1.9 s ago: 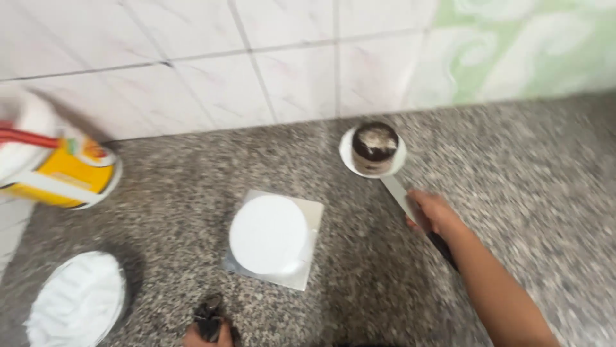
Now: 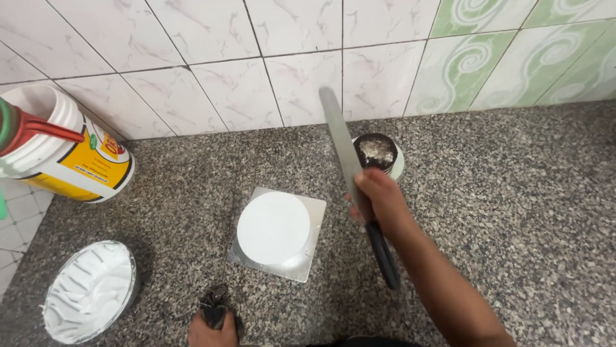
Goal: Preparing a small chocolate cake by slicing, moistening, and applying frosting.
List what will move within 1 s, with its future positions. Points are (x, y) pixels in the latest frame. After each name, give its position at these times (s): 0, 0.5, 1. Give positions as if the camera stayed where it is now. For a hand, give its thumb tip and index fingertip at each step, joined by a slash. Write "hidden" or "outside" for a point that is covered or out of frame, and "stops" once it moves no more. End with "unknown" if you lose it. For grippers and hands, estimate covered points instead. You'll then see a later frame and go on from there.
long metal spatula with black handle: (358, 188) (356, 235) (364, 232)
right hand: (360, 180)/(353, 184) (360, 274)/(358, 261) (363, 277)/(356, 263)

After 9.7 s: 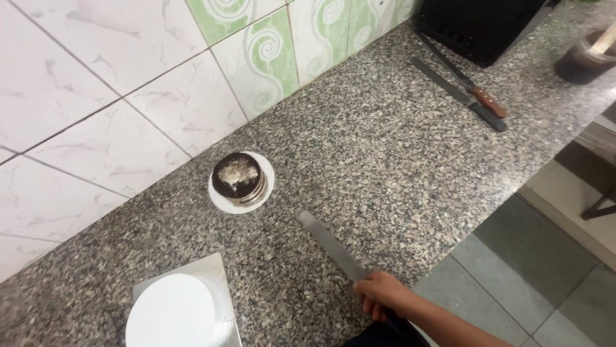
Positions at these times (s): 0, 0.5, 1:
long metal spatula with black handle: (352, 267) (327, 273) (267, 221)
right hand: (357, 285)/(361, 297) (322, 265)/(321, 287) (257, 211)/(259, 225)

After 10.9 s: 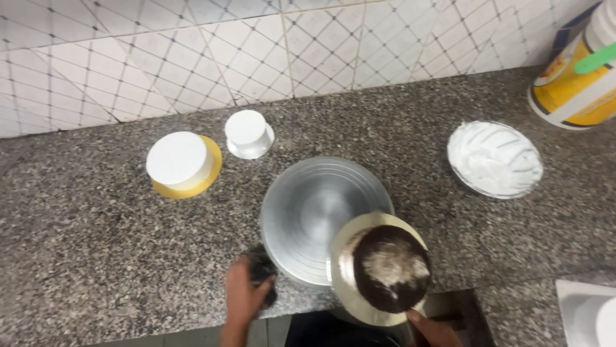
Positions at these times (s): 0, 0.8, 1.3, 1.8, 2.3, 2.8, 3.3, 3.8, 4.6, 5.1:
small chocolate layer cake: (391, 268) (301, 235) (277, 210) (295, 209) (282, 200) (305, 217) (330, 222) (324, 216) stops
round silver cake board: (377, 269) (305, 243) (275, 218) (290, 214) (290, 211) (252, 213) (230, 221) (244, 219) stops
long metal spatula with black handle: (412, 323) (368, 302) (374, 274) (356, 291) (346, 276) (367, 294) (386, 306) (384, 304) stops
dark crumpled cloth: (260, 275) (206, 280) stops
left hand: (271, 281)/(252, 255) (274, 233)/(292, 234) (236, 223)/(255, 219) (253, 227)/(278, 229) (253, 224)/(270, 227) (218, 237)/(243, 234) (197, 249)/(214, 240) (225, 245)/(213, 249) (261, 251)/(273, 247) (266, 246)/(255, 230)
right hand: (426, 332)/(417, 320) (365, 280)/(372, 312) (386, 303)/(387, 297) (368, 306)/(365, 295) (355, 284)/(347, 276) (377, 303)/(368, 309) (396, 313)/(391, 331) (394, 313)/(389, 332) (389, 310)/(383, 332) (391, 309)/(388, 331)

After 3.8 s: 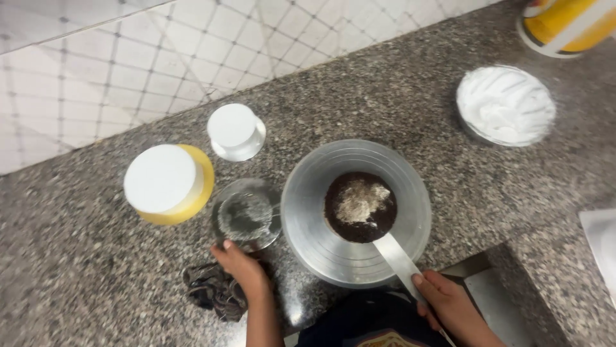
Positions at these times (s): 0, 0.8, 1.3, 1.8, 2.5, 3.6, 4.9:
long metal spatula with black handle: (403, 268) (402, 271) (401, 269) (392, 263) (402, 270) (452, 245) (400, 212)
left hand: (227, 242)/(212, 248) (272, 243)/(280, 234) (280, 239)/(261, 223) outside/(187, 284) (388, 224)/(388, 191) (317, 185)/(392, 183) (313, 209)/(371, 195)
right hand: (415, 275)/(412, 293) (412, 274)/(408, 294) (413, 272)/(411, 292) (403, 267)/(404, 286) (411, 272)/(410, 292) (466, 277)/(470, 248) (415, 241)/(411, 226)

